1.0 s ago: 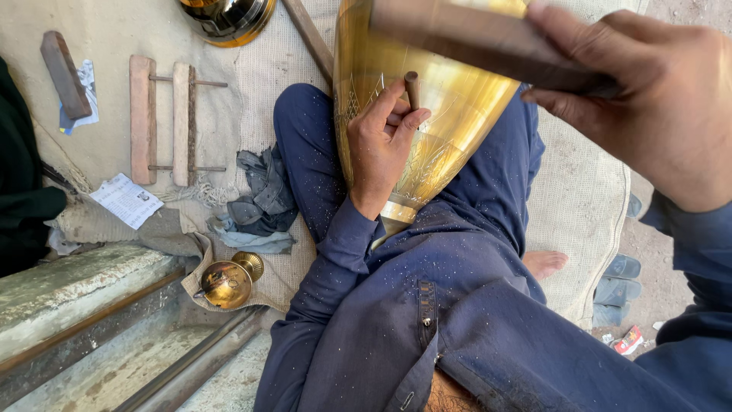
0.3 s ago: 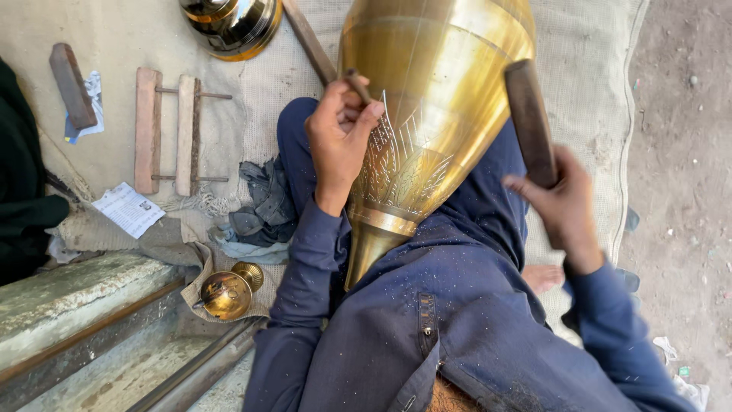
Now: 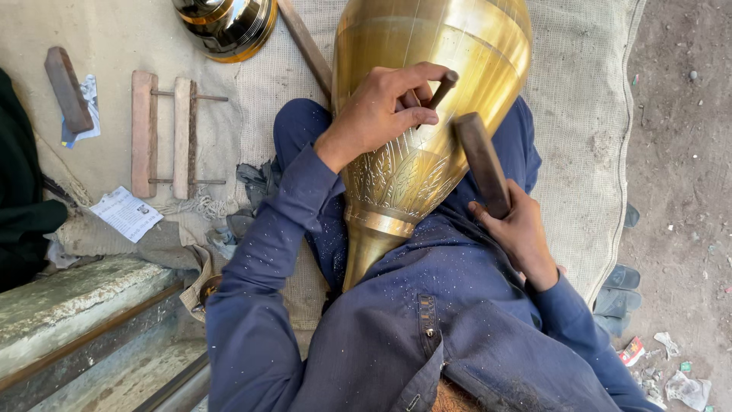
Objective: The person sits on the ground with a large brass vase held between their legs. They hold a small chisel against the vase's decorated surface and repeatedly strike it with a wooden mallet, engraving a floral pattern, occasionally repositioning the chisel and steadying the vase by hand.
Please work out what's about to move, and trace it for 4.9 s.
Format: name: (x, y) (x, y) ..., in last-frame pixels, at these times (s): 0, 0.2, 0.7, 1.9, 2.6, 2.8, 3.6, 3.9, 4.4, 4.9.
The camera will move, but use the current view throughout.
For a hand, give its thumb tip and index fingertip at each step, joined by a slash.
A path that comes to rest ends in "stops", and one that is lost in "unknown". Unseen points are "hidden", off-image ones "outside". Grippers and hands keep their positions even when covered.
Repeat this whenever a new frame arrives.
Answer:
small metal chisel: (437, 97) (446, 102) (454, 102) (451, 109) (448, 113) (447, 114) (443, 120) (442, 121) (439, 121) (436, 124)
dark wooden mallet stick: (488, 177) (508, 158) (533, 130) (576, 137) (531, 141) (557, 142) (565, 146) (531, 144) (562, 148) (529, 155)
left hand: (436, 116)/(449, 70) (443, 121)/(465, 78) (448, 122)/(473, 81) (445, 128)/(468, 90) (437, 132)/(460, 94) (438, 132)/(462, 94) (434, 137)/(458, 103) (432, 137)/(456, 103) (428, 137)/(451, 102) (428, 141)/(450, 108)
right hand: (475, 205)/(494, 190) (488, 192)/(508, 174) (522, 171)/(542, 153) (523, 176)/(547, 165) (516, 187)/(538, 164) (519, 183)/(545, 171) (517, 182)/(545, 174) (515, 189)/(542, 173) (509, 191)/(535, 171) (512, 190)/(542, 180)

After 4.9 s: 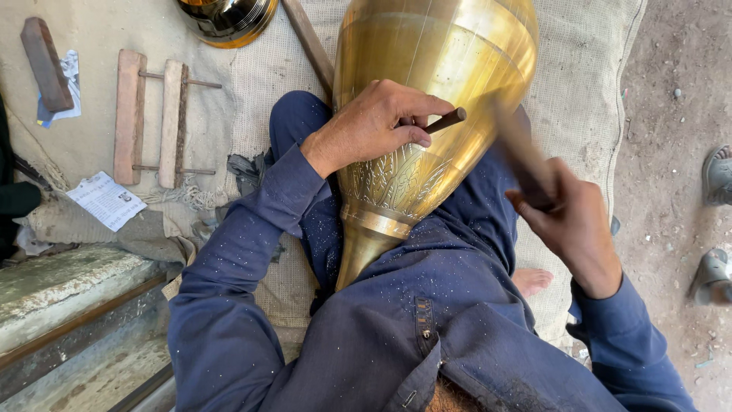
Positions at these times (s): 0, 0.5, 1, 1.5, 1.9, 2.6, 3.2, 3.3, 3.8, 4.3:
small metal chisel: (439, 124) (434, 127) (430, 131) (427, 132) (409, 91) (453, 110) (455, 114) (455, 115) (453, 119) (451, 121)
dark wooden mallet stick: (528, 160) (527, 154) (565, 161) (579, 161) (515, 192) (603, 135) (565, 153) (552, 153) (546, 159) (565, 159)
left hand: (430, 141)/(455, 108) (427, 142)/(450, 110) (423, 146)/(445, 113) (421, 150)/(443, 116) (413, 116)/(416, 77) (445, 129)/(471, 89) (445, 136)/(474, 95) (444, 137)/(472, 96) stops
right hand: (509, 194)/(539, 186) (508, 198)/(537, 182) (504, 201)/(536, 183) (513, 196)/(534, 190) (488, 217)/(516, 170) (537, 178)/(580, 130) (527, 190)/(576, 135) (528, 188)/(583, 135) (528, 195)/(569, 143) (524, 199)/(565, 147)

